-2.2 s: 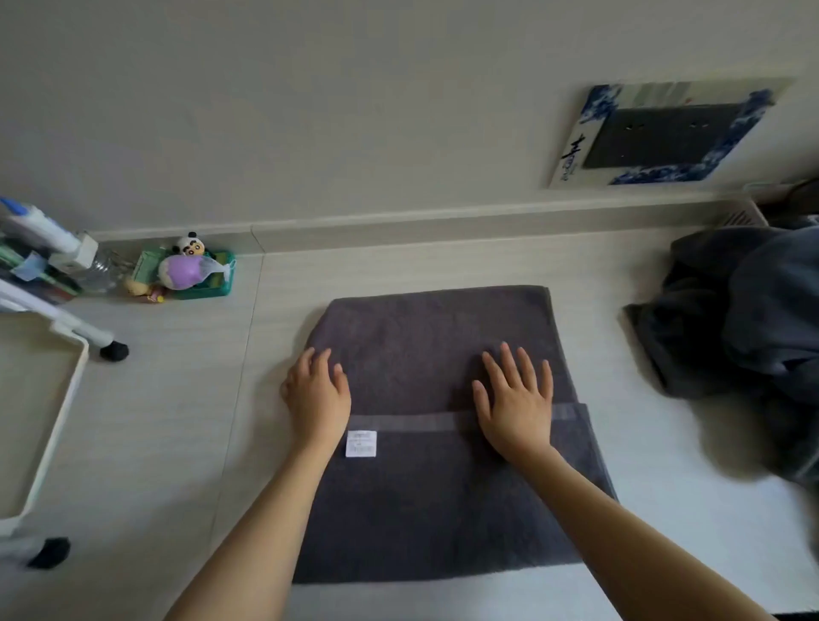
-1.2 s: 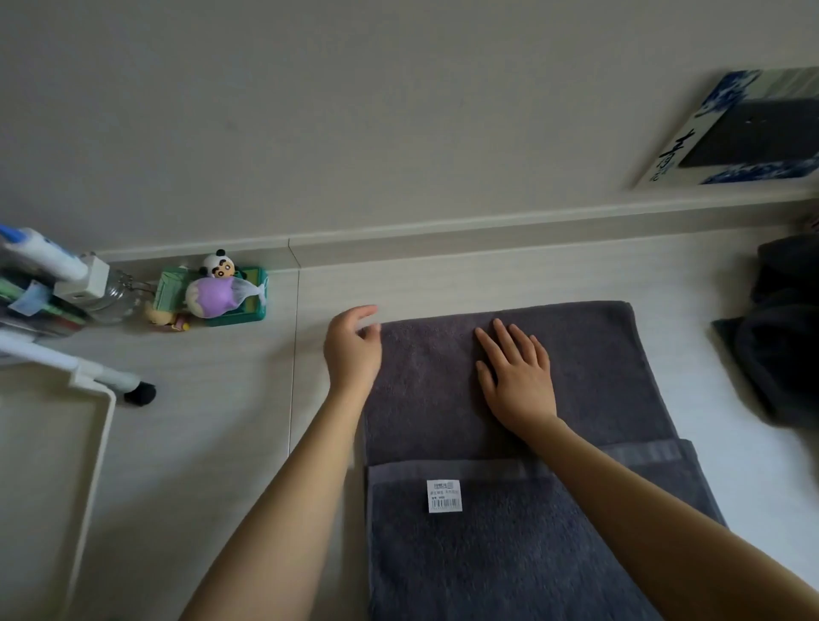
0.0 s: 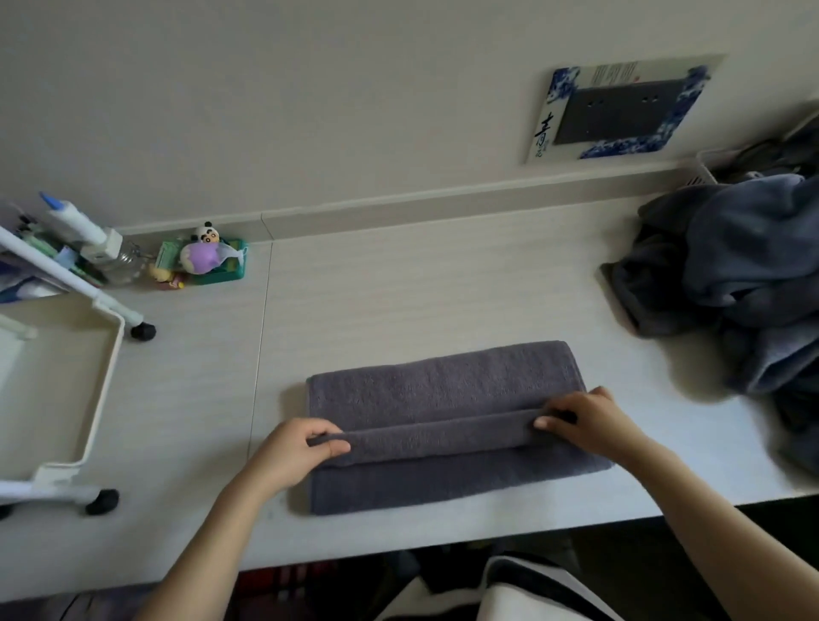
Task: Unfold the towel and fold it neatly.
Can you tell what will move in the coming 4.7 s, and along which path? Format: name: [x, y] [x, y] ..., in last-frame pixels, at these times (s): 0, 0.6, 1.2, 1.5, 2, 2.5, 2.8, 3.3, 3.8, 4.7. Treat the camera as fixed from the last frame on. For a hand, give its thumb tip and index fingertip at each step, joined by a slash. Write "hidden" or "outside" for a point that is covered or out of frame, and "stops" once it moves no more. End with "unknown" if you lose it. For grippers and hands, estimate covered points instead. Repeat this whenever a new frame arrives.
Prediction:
gray-purple towel: [445, 429] [446, 430] [451, 416] [437, 372] [437, 370] [500, 359] [531, 353] [522, 354] [522, 353] [462, 349]
left hand: [351, 447]/[351, 451] [371, 471]/[365, 479] [422, 431]/[409, 394] [384, 360]/[376, 340] [351, 352]/[343, 356] [501, 290]/[461, 266] [545, 297]/[525, 285] [539, 339]/[526, 317] [526, 348]/[514, 315] [446, 324]/[381, 302]
right hand: [525, 419]/[552, 429] [536, 431]/[548, 444] [478, 414]/[484, 385] [458, 364]/[464, 331] [418, 347]/[422, 325] [565, 307]/[509, 308] [605, 287]/[563, 320] [547, 348]/[571, 322] [557, 341]/[554, 316] [486, 321]/[488, 324]

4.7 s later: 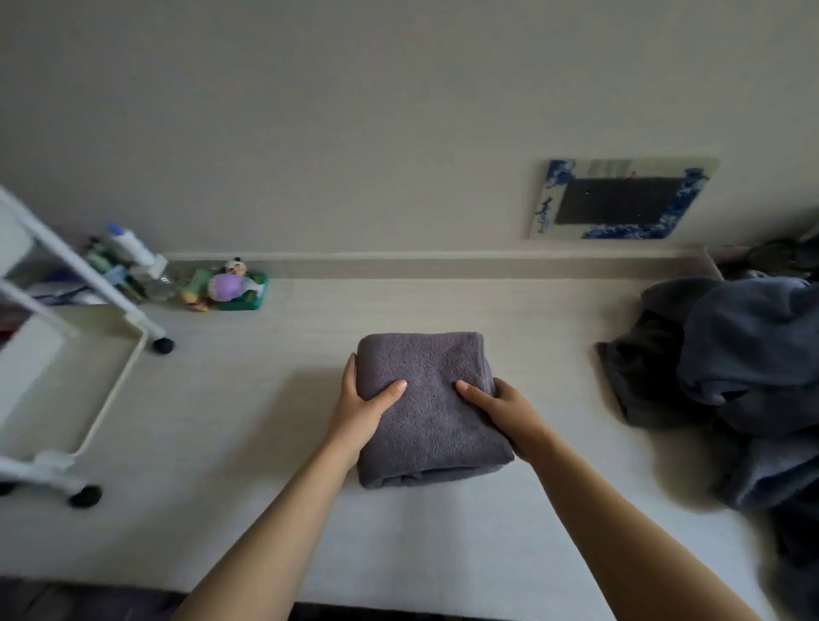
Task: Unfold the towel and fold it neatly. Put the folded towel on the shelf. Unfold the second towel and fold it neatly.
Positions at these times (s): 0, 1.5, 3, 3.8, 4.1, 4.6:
gray-purple towel: [429, 407] outside outside outside outside hidden
left hand: [412, 381]/[363, 350] outside outside outside [293, 187]/[323, 190] [675, 328]/[673, 334]
right hand: [453, 383]/[464, 387] outside outside outside [372, 226]/[363, 200] [733, 371]/[724, 352]

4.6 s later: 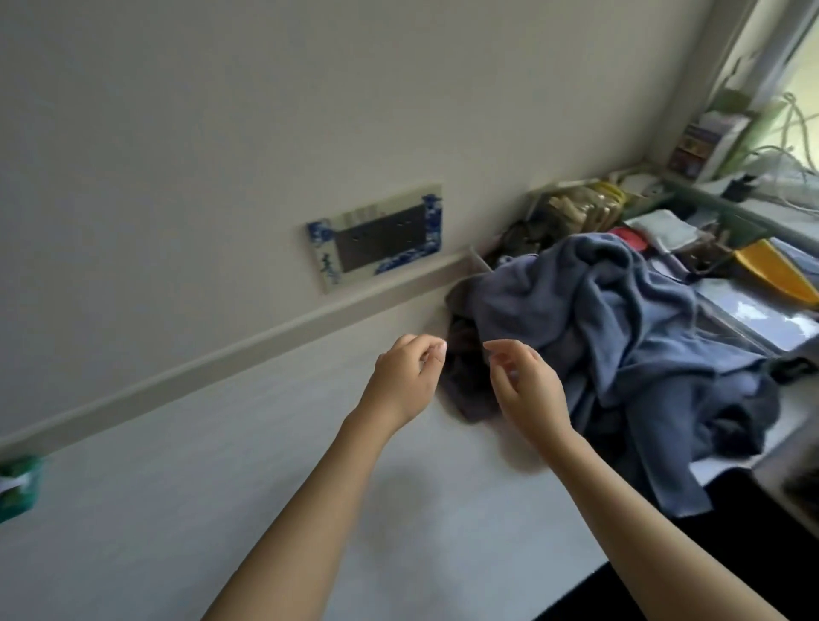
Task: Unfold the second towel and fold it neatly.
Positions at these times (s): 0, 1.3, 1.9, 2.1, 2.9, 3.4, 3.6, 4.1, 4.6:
gray-purple towel: [614, 339] [644, 289] [464, 245] [337, 314] [255, 493] [288, 466] [266, 462] [286, 463] [298, 450]
left hand: [442, 346]/[448, 347] [512, 212]/[513, 223] [206, 189]/[236, 200] [77, 290]/[113, 300] [146, 480]/[166, 493] [220, 553]/[242, 519] [146, 517]/[143, 532] [216, 508]/[203, 516] [219, 525]/[205, 531]
right hand: [496, 361]/[487, 347] [663, 241]/[646, 251] [506, 167]/[484, 185] [387, 211]/[366, 227] [289, 425]/[303, 448] [332, 388]/[338, 397] [331, 354]/[338, 373] [323, 393]/[326, 383] [345, 392]/[341, 396]

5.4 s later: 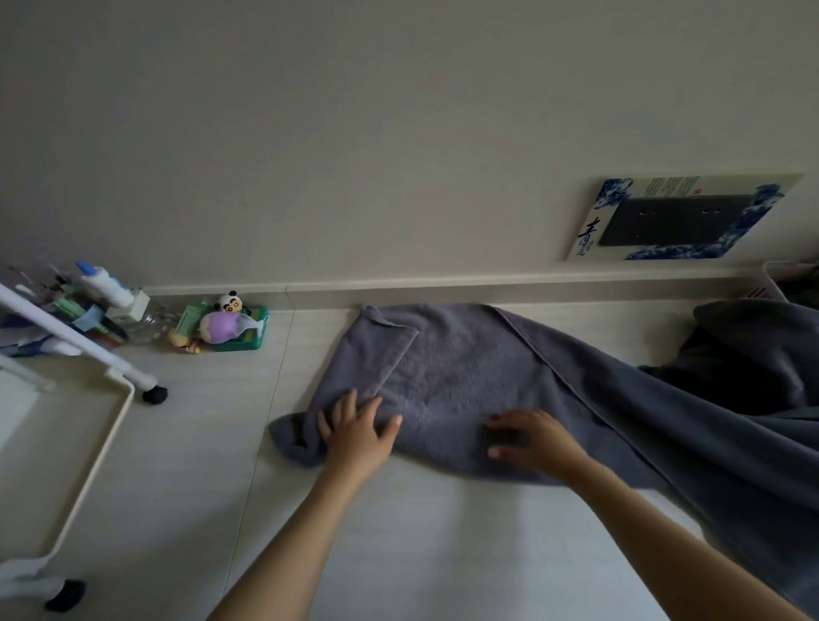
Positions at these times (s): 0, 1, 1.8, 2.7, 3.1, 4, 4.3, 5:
gray-purple towel: [557, 397] [518, 428] [534, 419] [586, 454] [534, 459] [488, 474] [513, 474] [539, 430]
left hand: [400, 415]/[380, 399] [288, 413]/[280, 430] [370, 512]/[368, 466] [447, 490]/[430, 460] [404, 477]/[398, 460] [490, 509]/[493, 469] [527, 505]/[514, 467] [552, 312]/[522, 300]
right hand: [483, 450]/[488, 424] [537, 384]/[542, 391] [462, 462]/[466, 427] [562, 508]/[581, 468] [505, 507]/[508, 506] [588, 563]/[597, 541] [623, 550]/[627, 550] [651, 320]/[654, 288]

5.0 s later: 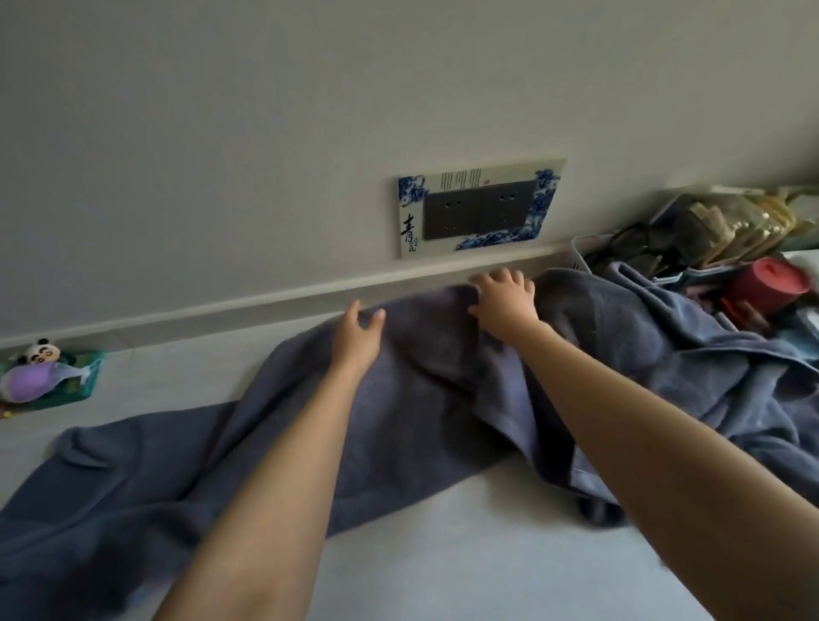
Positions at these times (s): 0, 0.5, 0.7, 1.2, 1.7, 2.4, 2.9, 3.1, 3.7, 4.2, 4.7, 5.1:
gray-purple towel: [384, 429] [354, 423] [360, 427] [386, 448] [496, 481] [601, 472] [605, 463] [563, 478] [460, 479] [448, 485] [473, 498] [474, 508]
left hand: [381, 311]/[360, 303] [484, 393]/[467, 387] [478, 374]/[465, 377] [407, 277]/[405, 284] [536, 163]/[529, 177] [698, 278]/[675, 269] [716, 330]/[724, 315] [704, 370]/[717, 364] [569, 585]/[545, 562] [517, 523]/[517, 529] [555, 597]/[551, 577] [561, 579]/[558, 580]
right hand: [471, 305]/[474, 274] [490, 407]/[502, 377] [521, 461]/[518, 391] [569, 438]/[579, 435] outside/[814, 535] outside outside [795, 489]/[807, 479] [786, 564]/[790, 559] outside outside outside

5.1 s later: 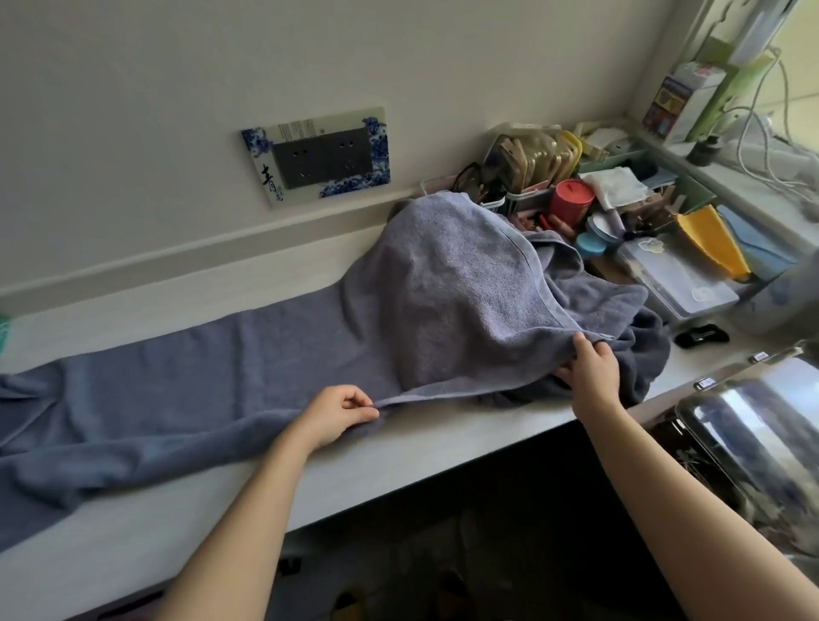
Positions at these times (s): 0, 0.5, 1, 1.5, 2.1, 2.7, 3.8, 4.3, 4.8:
gray-purple towel: [301, 365] [310, 386] [223, 420] [139, 431] [150, 434] [39, 415] [66, 408] [107, 424] [109, 430]
left hand: [378, 414]/[371, 411] [376, 430]/[378, 438] [299, 391]/[324, 396] [137, 410]/[184, 414] [162, 383]/[175, 382] outside outside outside outside
right hand: [577, 334]/[571, 338] [564, 321]/[550, 325] [411, 306]/[398, 311] [171, 433]/[183, 467] [319, 436]/[331, 434] [174, 395]/[206, 374] [208, 389]/[243, 363] [250, 398]/[279, 390] [206, 427]/[222, 397]

